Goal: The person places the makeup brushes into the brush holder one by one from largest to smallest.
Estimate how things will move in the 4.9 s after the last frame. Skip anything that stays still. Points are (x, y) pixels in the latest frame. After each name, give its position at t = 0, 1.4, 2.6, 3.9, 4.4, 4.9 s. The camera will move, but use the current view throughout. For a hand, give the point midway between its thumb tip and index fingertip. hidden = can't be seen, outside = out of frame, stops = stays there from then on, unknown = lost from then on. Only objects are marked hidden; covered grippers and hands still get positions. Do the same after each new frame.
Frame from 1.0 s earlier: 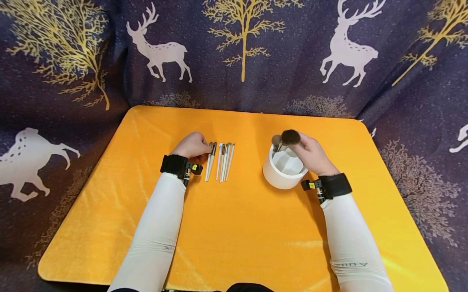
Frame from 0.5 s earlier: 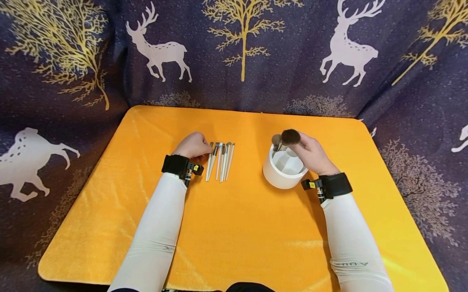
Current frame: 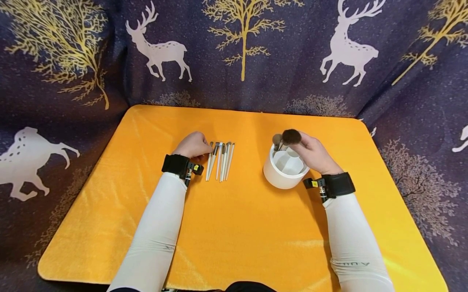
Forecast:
slim white makeup brush with small dark tip: (209, 161) (209, 161) (209, 161) (205, 160) (205, 156) (207, 151)
left hand: (206, 151) (206, 151) (205, 150) (207, 152) (207, 147) (207, 141)
right hand: (284, 139) (295, 131) (294, 134) stops

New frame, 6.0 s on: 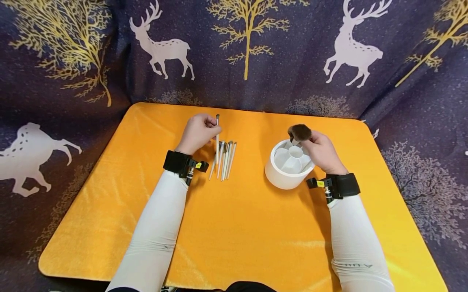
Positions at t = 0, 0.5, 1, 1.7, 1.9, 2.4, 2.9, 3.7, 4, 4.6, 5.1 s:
slim white makeup brush with small dark tip: (217, 140) (223, 130) (229, 124) (238, 119) (240, 118) (252, 117) (260, 116) (270, 120) (274, 124) (278, 129) (279, 147)
left hand: (217, 127) (220, 118) (225, 114) (232, 108) (235, 107) (247, 106) (256, 107) (267, 111) (271, 113) (276, 120) (285, 132)

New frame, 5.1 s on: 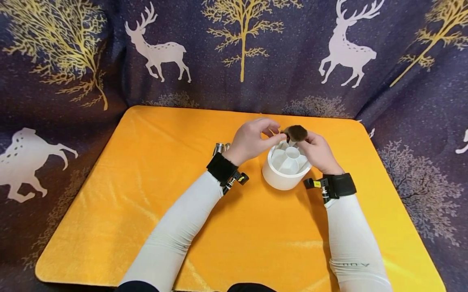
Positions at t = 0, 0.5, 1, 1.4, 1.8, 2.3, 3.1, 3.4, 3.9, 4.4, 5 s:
left hand: (280, 133) (265, 123) (243, 119) (232, 118) (221, 119) (213, 126) (213, 143) (213, 151) (213, 155) stops

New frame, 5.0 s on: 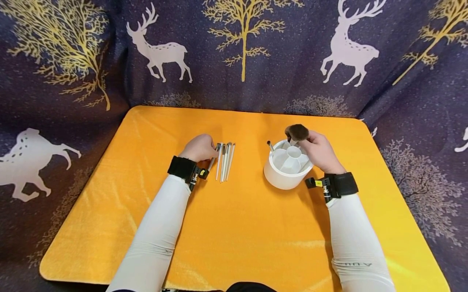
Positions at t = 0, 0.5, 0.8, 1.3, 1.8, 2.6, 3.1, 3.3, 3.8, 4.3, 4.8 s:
gray makeup brush with flat dark bristles: (212, 162) (212, 162) (212, 161) (212, 156) (214, 149) (221, 135) (228, 131) (230, 129) (237, 126) (246, 124) (255, 122)
left hand: (212, 155) (211, 155) (211, 155) (212, 150) (215, 140) (219, 127) (225, 122) (228, 121) (234, 119) (243, 116) (252, 116)

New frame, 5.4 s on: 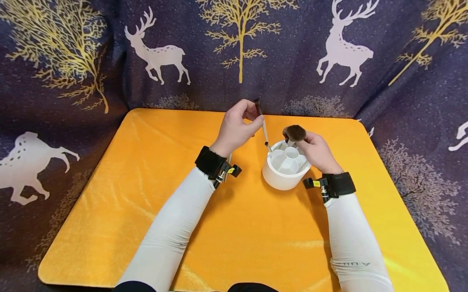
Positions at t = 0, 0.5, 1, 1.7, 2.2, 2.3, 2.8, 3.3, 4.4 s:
gray makeup brush with flat dark bristles: (263, 122) (269, 126) (272, 131) (272, 145) stops
left hand: (260, 115) (268, 119) (271, 125) (268, 120) (257, 118) (254, 117) (243, 119) (230, 123) (214, 140)

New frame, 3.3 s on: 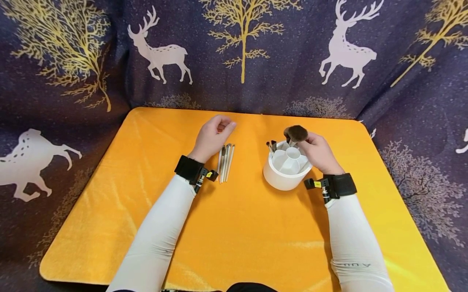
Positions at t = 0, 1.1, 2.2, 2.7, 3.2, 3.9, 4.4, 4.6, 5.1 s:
left hand: (232, 123) (216, 140) (216, 156) stops

